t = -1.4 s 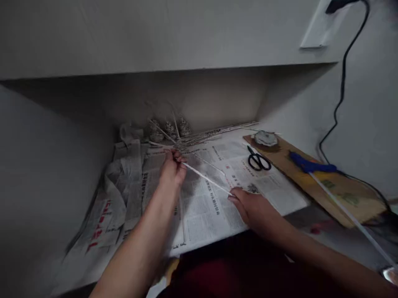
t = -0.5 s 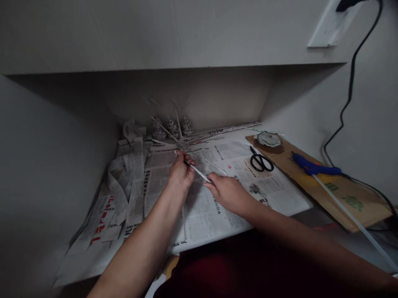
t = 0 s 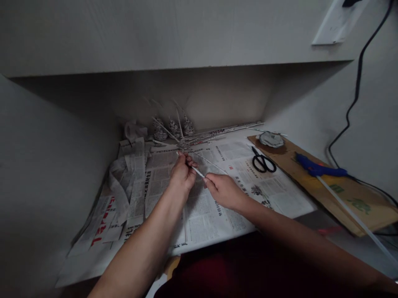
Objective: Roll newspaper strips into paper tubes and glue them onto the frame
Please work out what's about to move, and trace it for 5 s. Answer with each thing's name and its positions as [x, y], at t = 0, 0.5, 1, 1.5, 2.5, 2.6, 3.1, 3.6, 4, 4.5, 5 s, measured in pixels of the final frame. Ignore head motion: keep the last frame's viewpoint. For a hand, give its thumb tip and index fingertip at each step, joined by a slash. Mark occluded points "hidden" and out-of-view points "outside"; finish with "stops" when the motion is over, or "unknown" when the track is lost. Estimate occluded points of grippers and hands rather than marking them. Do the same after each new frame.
rolled newspaper tube: [204, 177] [228, 204] [229, 203] [226, 203] [225, 200] [211, 181] [227, 202] [226, 199] [224, 196] [225, 194] [229, 195]
left hand: [181, 152]/[186, 155] [178, 149]/[183, 154] [176, 150]/[181, 153] [174, 149]/[181, 152] [181, 150]/[188, 154] [181, 150]/[188, 154] [183, 151]/[189, 155] [184, 150]/[190, 155] [188, 148]/[195, 154] [193, 148]/[199, 154] [194, 149]/[200, 155]
right hand: [204, 179]/[207, 187] [220, 191]/[221, 208] [230, 198]/[231, 214] [225, 194]/[223, 212] [212, 183]/[213, 193] [210, 184]/[212, 193] [208, 178]/[210, 189] [203, 174]/[205, 185] [205, 171]/[206, 181] [204, 172]/[208, 180] [209, 171]/[210, 182]

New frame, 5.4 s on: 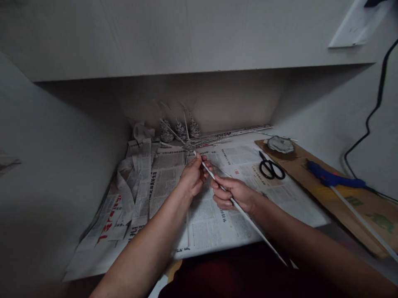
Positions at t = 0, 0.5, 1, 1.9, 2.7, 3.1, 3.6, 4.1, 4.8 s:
rolled newspaper tube: [235, 204] [219, 185] [230, 193] [225, 187] [229, 195] [230, 193] [236, 200] [235, 203] [231, 197]
left hand: [201, 152]/[206, 159] [194, 151]/[200, 158] [188, 151]/[195, 157] [191, 154]/[197, 159] [199, 154]/[205, 161] stops
right hand: [214, 177]/[214, 189] [218, 184]/[220, 192] [230, 200]/[233, 203] [222, 189]/[224, 190] [213, 182]/[216, 188] [215, 177]/[216, 186] [218, 176]/[216, 189] [215, 177]/[214, 187] [222, 185]/[222, 194]

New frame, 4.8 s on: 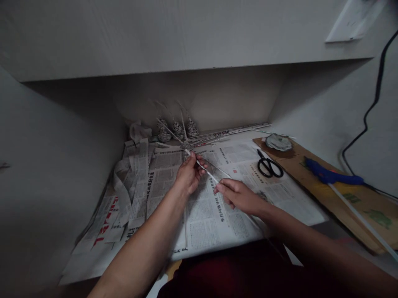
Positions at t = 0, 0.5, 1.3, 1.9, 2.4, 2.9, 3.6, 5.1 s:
rolled newspaper tube: [229, 196] [232, 197] [215, 181] [236, 203] [237, 200] [237, 198] [233, 197] [240, 204]
left hand: [195, 152]/[201, 158] [195, 152]/[201, 157] [197, 151]/[202, 158] [200, 155]/[208, 158] [205, 156]/[212, 159] [207, 158]/[211, 157] [217, 164]/[214, 162] [216, 169]/[213, 168]
right hand: [219, 184]/[219, 193] [226, 185]/[227, 200] [213, 183]/[217, 191] [212, 177]/[214, 185] [214, 170]/[214, 182] [214, 170]/[215, 182] [203, 162]/[208, 159] [326, 176]/[325, 173]

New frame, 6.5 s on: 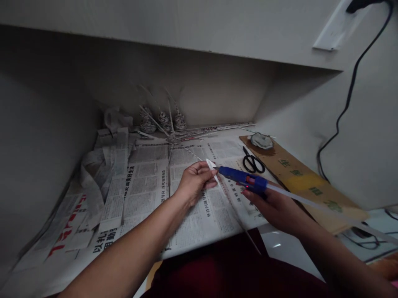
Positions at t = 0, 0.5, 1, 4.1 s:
rolled newspaper tube: [232, 205] [231, 206] [232, 204] [207, 196]
blue hot glue gun: [248, 180] [243, 178] [246, 179] [292, 158]
small translucent plastic bag: [116, 118] [116, 118] [116, 118] [114, 91]
left hand: [218, 171]/[213, 166] [218, 172]/[214, 166] [219, 172]/[213, 166] [192, 169]/[191, 170]
right hand: [246, 192]/[242, 190] [243, 189]/[241, 186] [243, 188]/[241, 182] [116, 75]/[117, 80]

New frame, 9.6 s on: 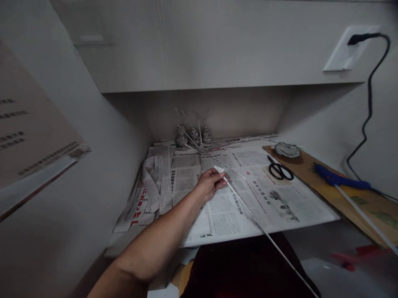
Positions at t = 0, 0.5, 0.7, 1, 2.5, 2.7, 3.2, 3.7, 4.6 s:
rolled newspaper tube: [260, 227] [256, 222] [253, 217] [245, 207] [270, 183] [271, 184] [263, 179] [263, 178] [262, 192]
small translucent plastic bag: hidden hidden hidden [234, 146] [169, 137] stops
left hand: [225, 174]/[219, 174] [225, 174]/[219, 173] [226, 174]/[220, 174] [226, 173]/[223, 174] [229, 160]/[226, 162] [226, 160]/[222, 162] [221, 159]/[218, 160] [219, 157]/[216, 158] [219, 157]/[218, 157]

